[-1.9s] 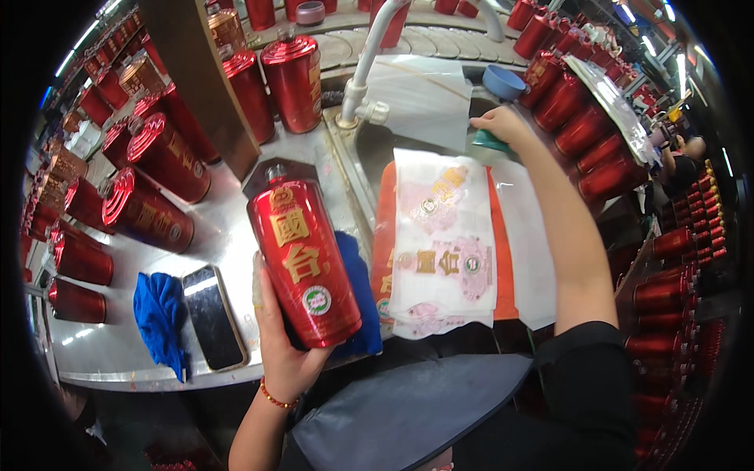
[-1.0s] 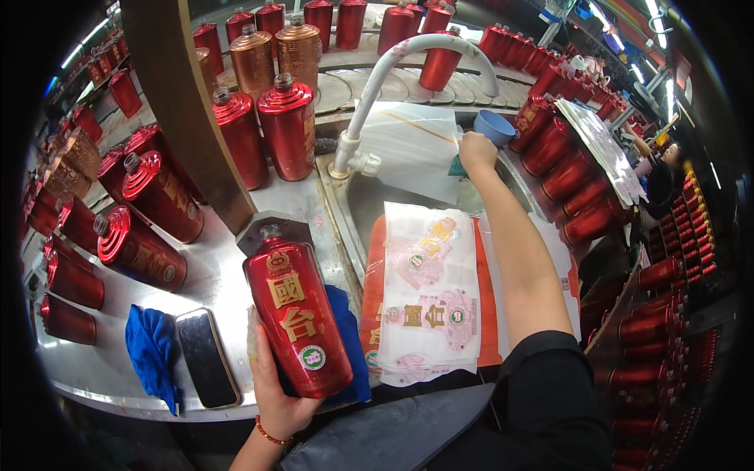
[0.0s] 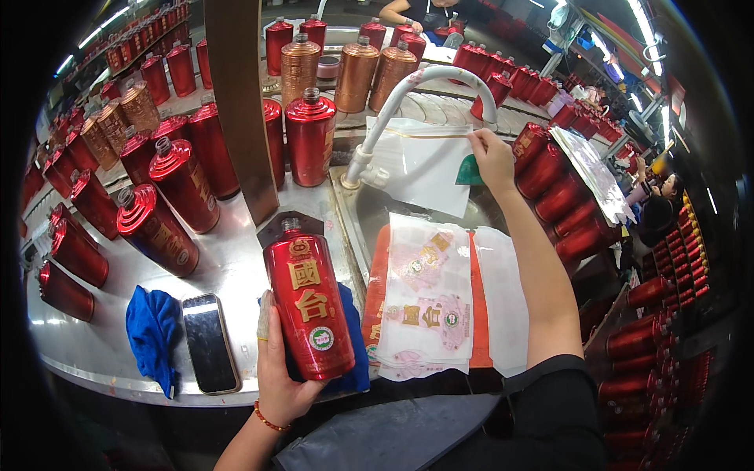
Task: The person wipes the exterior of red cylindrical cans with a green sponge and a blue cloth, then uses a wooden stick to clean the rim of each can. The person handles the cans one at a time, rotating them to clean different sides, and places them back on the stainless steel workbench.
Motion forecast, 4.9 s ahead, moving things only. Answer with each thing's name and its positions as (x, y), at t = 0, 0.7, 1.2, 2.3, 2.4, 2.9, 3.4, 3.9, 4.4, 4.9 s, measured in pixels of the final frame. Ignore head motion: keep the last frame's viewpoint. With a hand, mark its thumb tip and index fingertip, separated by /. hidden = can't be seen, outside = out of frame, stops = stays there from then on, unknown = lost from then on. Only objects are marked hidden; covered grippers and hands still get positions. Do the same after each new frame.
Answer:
green scraper: (469, 172) (483, 174) (485, 196) (582, 299) (579, 302) (604, 301) (595, 363) (584, 369) (594, 371) (615, 303)
white backing sheet: (422, 167) (439, 178) (439, 188) (519, 315) (520, 314) (537, 302) (561, 343) (564, 346) (575, 352) (554, 288)
thin gold strip: hidden hidden hidden (487, 282) (491, 280) (536, 262) (547, 325) (549, 334) (587, 313) (541, 296)
thin gold strip: hidden hidden hidden (549, 239) (544, 239) (457, 143) (438, 168) (425, 185) (416, 196) (416, 196)
left hand: (334, 368)/(271, 305) (338, 364)/(273, 301) (341, 364)/(275, 300) (531, 254)/(511, 242) (524, 246)/(507, 237) (460, 116)/(457, 125) (482, 201)/(484, 200) (450, 197)/(447, 197) (585, 344)/(584, 298) (580, 208)/(574, 197)
right hand: (469, 134)/(472, 136) (486, 134)/(491, 137) (488, 156)/(493, 155) (569, 228)/(566, 226) (567, 231)/(565, 228) (601, 236)/(597, 239) (597, 311)/(597, 312) (584, 318)/(582, 317) (606, 308)/(601, 309) (628, 250)/(623, 246)

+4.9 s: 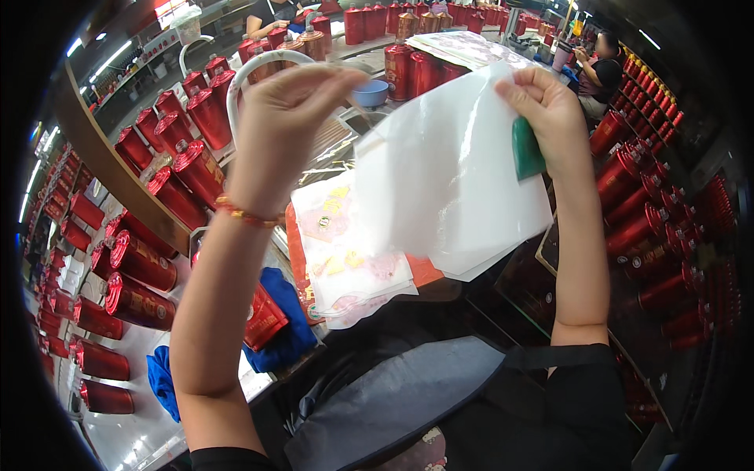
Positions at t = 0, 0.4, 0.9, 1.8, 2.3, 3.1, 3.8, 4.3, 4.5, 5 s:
green scraper: (527, 148) (507, 191) (604, 302) (476, 347) (393, 361) (346, 370) (347, 337) (350, 329) stops
white backing sheet: (442, 171) (465, 205) (518, 302) hidden hidden hidden hidden hidden hidden hidden
thin gold strip: (303, 180) (134, 212) (193, 358) (332, 368) (334, 361) (309, 347) (289, 336) stops
left hand: (354, 85)/(360, 80) (139, 257)/(167, 223) (214, 394)/(240, 384) (342, 389)/(342, 352) (335, 387)/(316, 336) (302, 366)/(301, 352) (276, 346)/(274, 353) (271, 345)/(272, 353) stops
right hand: (495, 87)/(497, 89) (498, 158)/(507, 158) (568, 252)/(568, 242) (438, 336)/(437, 331) (341, 333)/(333, 333) (318, 362)/(290, 335) (303, 328)/(310, 321) (308, 320)/(314, 313) (310, 316)/(318, 310) (314, 310)/(321, 307)

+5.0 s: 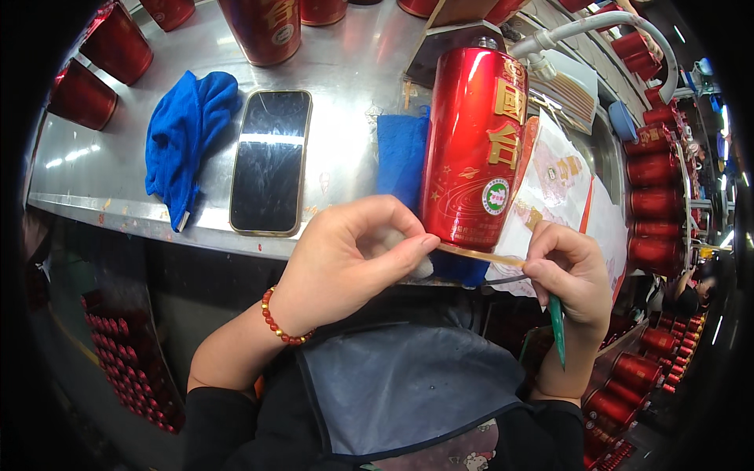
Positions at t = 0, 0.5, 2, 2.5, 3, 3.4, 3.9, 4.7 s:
green scraper: (557, 330) (559, 331) (569, 327) (571, 325) (560, 315) (557, 316) (543, 310) (526, 309)
thin gold strip: (477, 254) (477, 254) (489, 249) (494, 253) (486, 251) (500, 253) (482, 254) (454, 255)
left hand: (432, 244)/(422, 244) (429, 242)/(417, 245) (448, 265)/(428, 161) (436, 243)/(421, 157) (438, 250)/(415, 168) (421, 289)/(452, 282) (459, 248)/(483, 169) (437, 241)/(428, 138)
right hand: (524, 265)/(531, 268) (524, 264)/(532, 268) (549, 263)/(551, 265) (552, 261)/(552, 263) (540, 253)/(541, 256) (536, 256)/(536, 260) (519, 255)/(521, 257) (491, 254)/(494, 261)

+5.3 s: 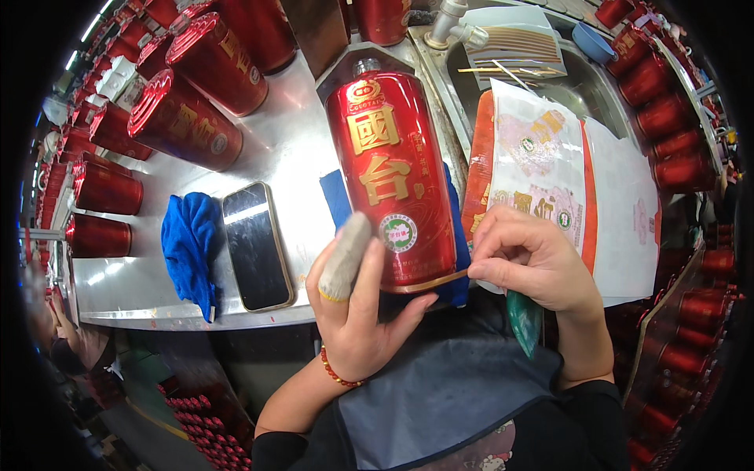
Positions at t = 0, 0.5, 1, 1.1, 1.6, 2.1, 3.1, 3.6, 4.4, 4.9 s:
green scraper: (524, 321) (505, 313) (499, 314) (499, 315) (505, 318) (506, 314) (520, 314) (508, 312) (512, 309) (502, 314)
thin gold strip: (436, 283) (421, 288) (402, 289) (425, 283) (424, 283) (416, 287) (422, 285) (415, 287) (417, 284) (425, 281)
left hand: (423, 292)/(378, 239) (401, 298)/(358, 245) (411, 323)/(439, 317) (391, 318)/(412, 304) (418, 271)/(411, 222) (405, 275)/(352, 215) (419, 278)/(381, 209) (404, 284)/(363, 231) (423, 291)/(353, 209) (407, 280)/(340, 200)
right hand: (471, 274)/(478, 271) (452, 273)/(464, 267) (444, 276)/(459, 268) (445, 276)/(459, 268) (453, 276)/(464, 270) (454, 273)/(465, 267) (466, 273)/(477, 266) (453, 274)/(464, 264) (462, 265)/(470, 260) (448, 273)/(441, 207)

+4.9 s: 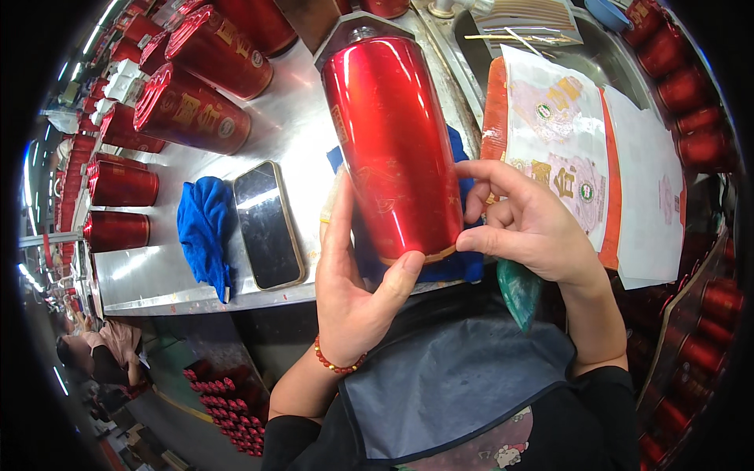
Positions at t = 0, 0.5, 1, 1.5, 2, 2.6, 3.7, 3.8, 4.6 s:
red bottle with gold characters: (392, 147) (388, 146) (386, 145) (386, 145) (386, 146) (386, 147) (404, 142) (403, 136) (421, 112)
green scraper: (518, 292) (514, 296) (513, 297) (511, 297) (510, 296) (510, 293) (509, 144) (506, 140) (525, 86)
thin gold strip: (436, 256) (434, 256) (431, 257) (435, 254) (430, 257) (418, 260) (442, 244) (444, 239) hidden
right hand: (461, 246)/(453, 178) (456, 247)/(449, 176) (453, 249)/(446, 176) (453, 251)/(445, 177) (452, 249)/(445, 177) (452, 247)/(445, 176) (438, 104)/(409, 105) (430, 105)/(407, 107) (461, 52)/(450, 52)

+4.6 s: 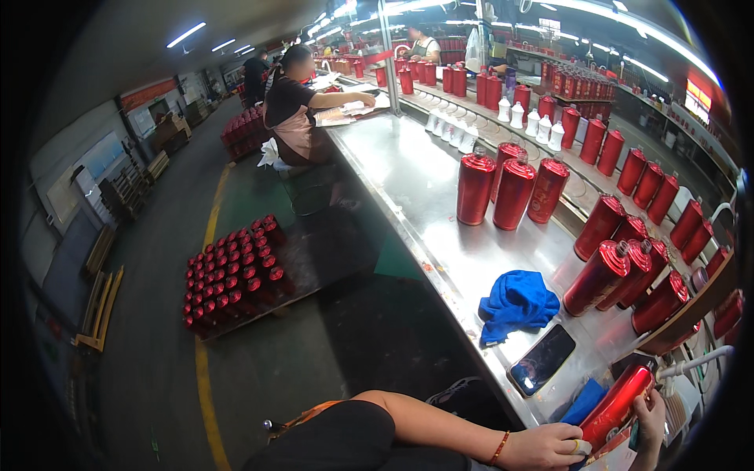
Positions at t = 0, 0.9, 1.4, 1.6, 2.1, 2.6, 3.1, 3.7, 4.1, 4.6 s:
green scraper: (635, 436) (627, 439) (629, 435) (632, 440) (629, 442) (623, 442) (625, 443) (623, 470) (591, 464) outside
left hand: (578, 466)/(589, 458) (578, 467)/(588, 460) (578, 464)/(586, 459) (578, 464)/(586, 457) (578, 470)/(588, 459) (579, 470)/(588, 460) outside/(578, 469) (561, 447)/(592, 414) (540, 444)/(560, 447) (563, 439)/(582, 446)
right hand: (643, 399)/(638, 392) (645, 397)/(629, 400) (641, 395)/(630, 391) (644, 395)/(632, 389) (639, 408)/(631, 391) (639, 404)/(629, 390) (638, 399)/(631, 391) (641, 430)/(639, 419) (608, 421)/(607, 407) (632, 466)/(629, 465)

